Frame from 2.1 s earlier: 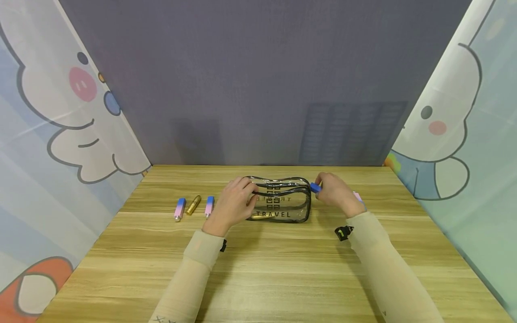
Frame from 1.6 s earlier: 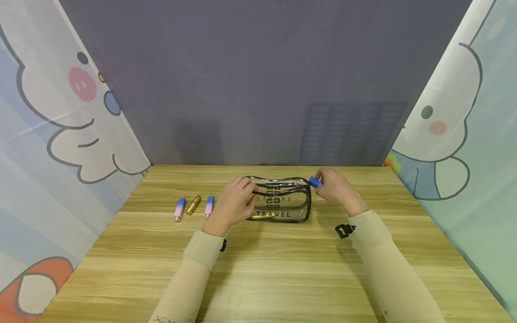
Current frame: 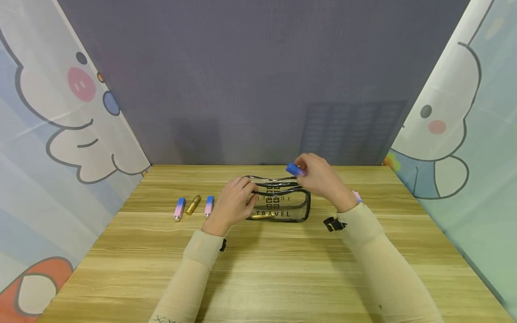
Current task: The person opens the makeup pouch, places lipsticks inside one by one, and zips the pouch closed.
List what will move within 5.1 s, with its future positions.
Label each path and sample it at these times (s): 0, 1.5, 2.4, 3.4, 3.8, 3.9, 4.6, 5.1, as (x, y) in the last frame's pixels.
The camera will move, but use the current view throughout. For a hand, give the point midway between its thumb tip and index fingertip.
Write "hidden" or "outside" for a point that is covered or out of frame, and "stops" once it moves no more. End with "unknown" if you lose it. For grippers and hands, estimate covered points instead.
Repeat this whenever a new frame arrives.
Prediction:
blue and pink lipstick: (297, 171) (275, 178) (274, 184) (268, 207) stops
right hand: (299, 172) (274, 179) (272, 185) (277, 185) (285, 183) (287, 183) (309, 179) unknown

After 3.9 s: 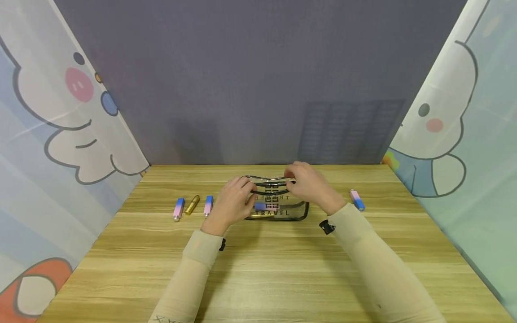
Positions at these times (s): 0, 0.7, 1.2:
right hand: (286, 182) (307, 177) unknown

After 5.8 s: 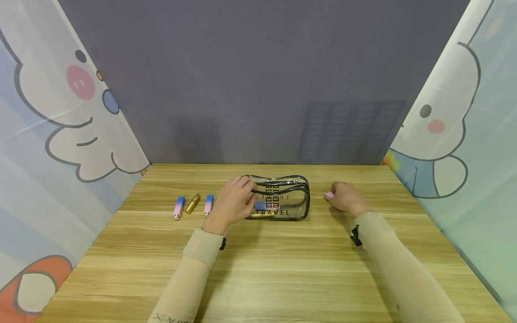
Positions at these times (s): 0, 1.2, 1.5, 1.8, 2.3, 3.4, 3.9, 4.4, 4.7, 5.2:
blue and pink lipstick: (331, 196) (322, 186) (320, 185) (318, 181) (315, 178) (298, 169) (290, 170) (281, 172) (280, 173) (278, 177)
right hand: (332, 198) (322, 189) (321, 187) (319, 184) (315, 181) (299, 172) (289, 172) (280, 174) (277, 176) (276, 180)

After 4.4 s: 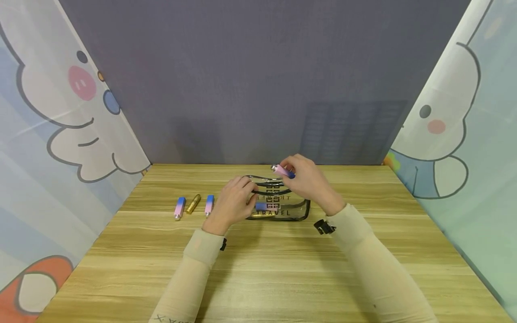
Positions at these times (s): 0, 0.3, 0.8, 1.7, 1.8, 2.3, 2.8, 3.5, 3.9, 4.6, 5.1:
blue and pink lipstick: (283, 171) (281, 173) (279, 177) (276, 182) (276, 182) (282, 213) stops
right hand: (281, 174) (278, 176) (277, 180) (274, 184) (274, 184) (276, 185) (276, 185) (282, 191) (284, 196) stops

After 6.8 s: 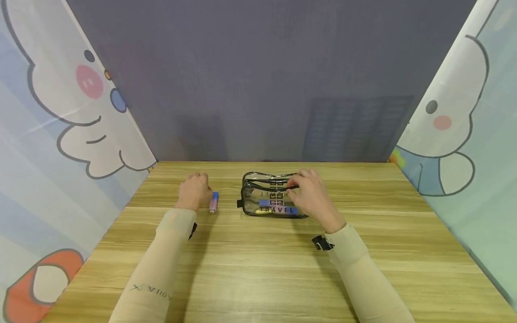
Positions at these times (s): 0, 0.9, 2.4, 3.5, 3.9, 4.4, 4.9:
gold lipstick: hidden hidden (207, 195) (229, 192) (232, 190) (236, 184) (244, 179)
left hand: (201, 188) (202, 202) (205, 198) (228, 197) (230, 195) (233, 188) (241, 183)

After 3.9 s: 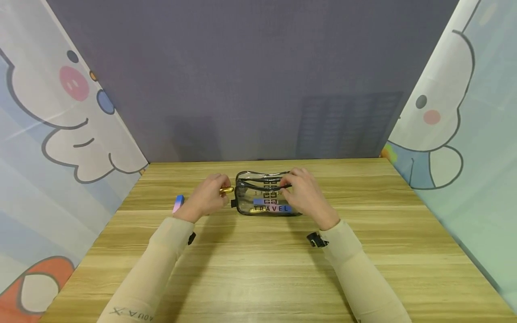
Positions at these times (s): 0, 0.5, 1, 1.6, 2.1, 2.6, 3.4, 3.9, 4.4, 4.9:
gold lipstick: (225, 190) (229, 185) (237, 179) (250, 176) (261, 177) (268, 179) hidden hidden hidden hidden
left hand: (224, 196) (226, 189) (234, 183) (250, 180) (261, 181) (268, 182) (267, 181) (254, 180) (239, 179) (218, 181)

